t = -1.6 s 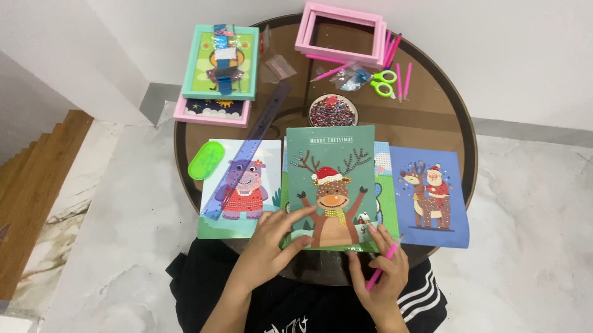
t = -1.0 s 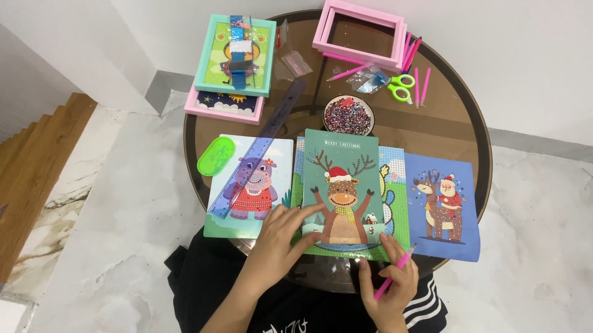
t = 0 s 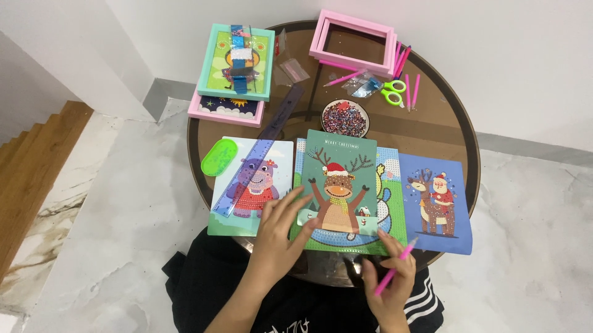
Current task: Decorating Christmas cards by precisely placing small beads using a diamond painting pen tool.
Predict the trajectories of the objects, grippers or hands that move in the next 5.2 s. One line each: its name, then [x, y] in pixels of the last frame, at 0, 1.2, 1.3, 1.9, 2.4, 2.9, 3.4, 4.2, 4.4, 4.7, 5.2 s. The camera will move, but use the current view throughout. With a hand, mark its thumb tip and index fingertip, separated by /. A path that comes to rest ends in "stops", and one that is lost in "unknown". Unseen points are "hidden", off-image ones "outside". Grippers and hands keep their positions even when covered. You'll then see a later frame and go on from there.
pink diamond painting pen: [395, 267] [405, 236] [406, 236] [418, 231] [410, 231] [346, 277] [331, 277] [267, 169] [271, 170] stops
left hand: [315, 221]/[310, 195] [325, 232]/[320, 208] [324, 232]/[320, 207] [322, 232]/[320, 209] [322, 232]/[319, 209] [328, 260]/[336, 244] [322, 258]/[323, 249] [277, 176]/[279, 170] [278, 178]/[280, 171] stops
right hand: [364, 261]/[385, 264] [368, 245]/[390, 227] [369, 245]/[389, 227] [382, 232]/[403, 221] [374, 232]/[393, 216] [331, 274]/[330, 256] [314, 286]/[320, 257] [323, 283]/[333, 256] [322, 284]/[330, 260] stops

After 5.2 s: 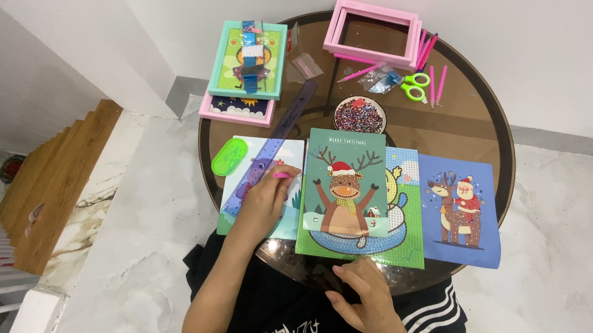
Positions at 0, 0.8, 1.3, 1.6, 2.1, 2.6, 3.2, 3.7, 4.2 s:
pink diamond painting pen: [282, 176] [247, 183] [248, 198] [252, 195] [254, 195] [254, 194] [249, 201] [265, 193] [265, 189]
left hand: [289, 186]/[292, 176] [261, 186]/[263, 178] [260, 198]/[258, 187] [261, 197]/[260, 186] [262, 197]/[261, 186] [263, 197]/[261, 187] [261, 200]/[258, 187] [262, 202]/[258, 202] [265, 202]/[262, 201]
right hand: [327, 292]/[335, 269] [329, 288]/[337, 267] [328, 289]/[335, 271] [328, 289]/[334, 272] [327, 289]/[333, 271] [327, 290]/[332, 273] [327, 290]/[335, 272] [376, 312]/[382, 302] [380, 296]/[388, 292]

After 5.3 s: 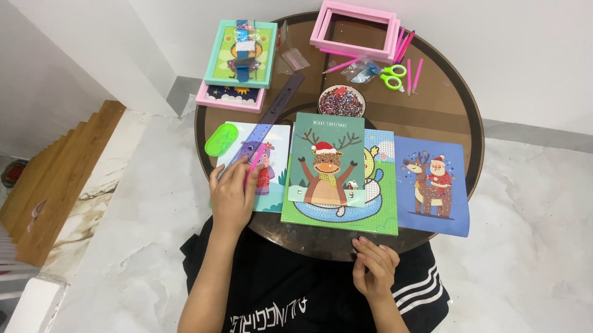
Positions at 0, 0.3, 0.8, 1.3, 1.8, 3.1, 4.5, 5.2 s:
pink diamond painting pen: [255, 160] [258, 170] [336, 244] [375, 283] [358, 282] [350, 286] stops
left hand: [258, 171]/[256, 170] [260, 176]/[256, 173] [330, 250]/[334, 237] [362, 278]/[364, 273] [354, 290]/[368, 279] [349, 295]/[365, 287] [356, 292]/[359, 285] [352, 286]/[357, 284]
right hand: [358, 253]/[361, 256] [356, 253]/[359, 255] [354, 265]/[356, 245] [373, 295]/[384, 264] [371, 284]/[371, 278] [362, 279]/[363, 274] [347, 291]/[360, 274] [348, 290]/[360, 273]

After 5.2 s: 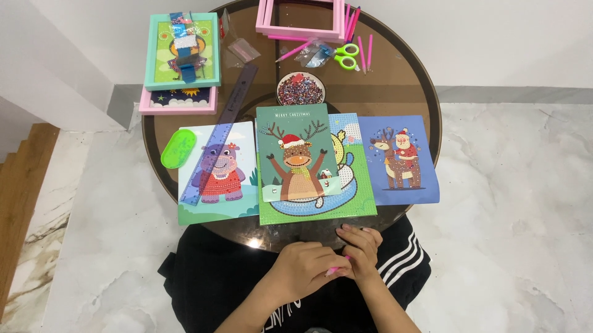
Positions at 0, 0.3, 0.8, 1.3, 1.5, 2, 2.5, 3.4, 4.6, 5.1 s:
pink diamond painting pen: [337, 268] [337, 268] [338, 268] [337, 268] [338, 268] [338, 269] [338, 270] [337, 270] [375, 240] [386, 227]
left hand: [339, 268]/[343, 266] [342, 269]/[346, 264] [338, 268]/[348, 263] [338, 269]/[349, 261] [339, 269]/[350, 261] [341, 269]/[351, 260] [342, 270]/[351, 259] [344, 271]/[353, 259] [285, 218]/[278, 202] [296, 222]/[271, 190]
right hand: [335, 273]/[345, 254] [335, 262]/[345, 253] [333, 270]/[345, 253] [334, 270]/[347, 251] [334, 269]/[347, 251] [334, 272]/[347, 251] [334, 273]/[345, 251] [338, 266]/[346, 251] [349, 254]/[353, 235] [345, 237]/[368, 228]

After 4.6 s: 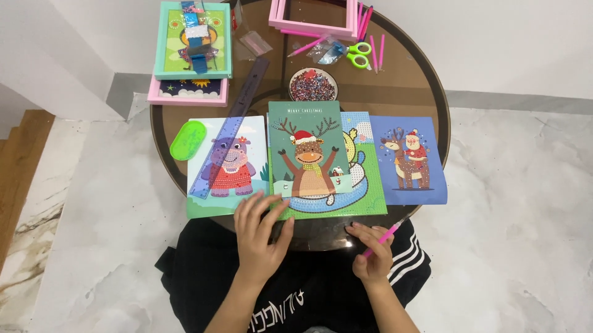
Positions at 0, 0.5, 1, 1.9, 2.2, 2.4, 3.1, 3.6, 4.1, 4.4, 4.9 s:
pink diamond painting pen: [382, 240] [392, 228] [370, 178] [359, 181] [365, 180] [366, 180] [372, 182] stops
left hand: [293, 218]/[287, 201] [303, 221]/[279, 189] [305, 213]/[276, 162] [309, 223]/[279, 163] [308, 222]/[279, 164] [309, 222]/[279, 164] [304, 213]/[274, 164] [296, 202]/[273, 166] [295, 201]/[275, 170] [296, 201]/[276, 170] [287, 198]/[271, 185]
right hand: [355, 254]/[358, 236] [350, 237]/[373, 229] [328, 226]/[354, 189] [326, 225]/[349, 195] [327, 222]/[353, 193] [329, 219]/[355, 193] [342, 203]/[361, 194] [341, 203]/[361, 194] [341, 203]/[359, 195] [342, 201]/[361, 196] [346, 199]/[364, 195]

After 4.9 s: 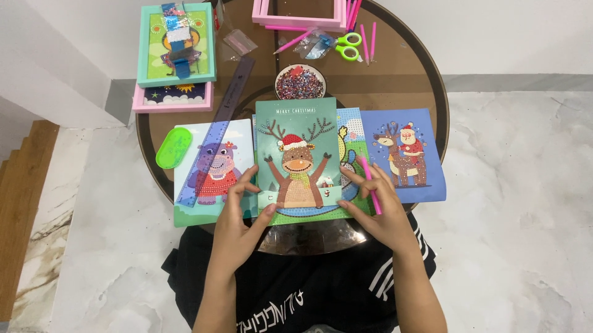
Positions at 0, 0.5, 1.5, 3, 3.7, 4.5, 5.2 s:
green reindeer Christmas card: [297, 154] [293, 154] [289, 146] [265, 142] [267, 143] [297, 157] [280, 152]
pink diamond painting pen: [370, 184] [374, 187] [386, 180] [378, 179] [378, 181] [373, 190] [379, 192]
left hand: [275, 206]/[260, 191] [262, 213]/[244, 198] [262, 201]/[254, 177] [248, 202]/[231, 170] [249, 204]/[238, 174] [259, 214]/[252, 183] [253, 209]/[243, 178]
right hand: [340, 203]/[358, 199] [343, 207]/[369, 204] [351, 202]/[369, 194] [347, 199]/[358, 187] [348, 199]/[358, 187] [338, 215]/[360, 204] [343, 212]/[363, 204]

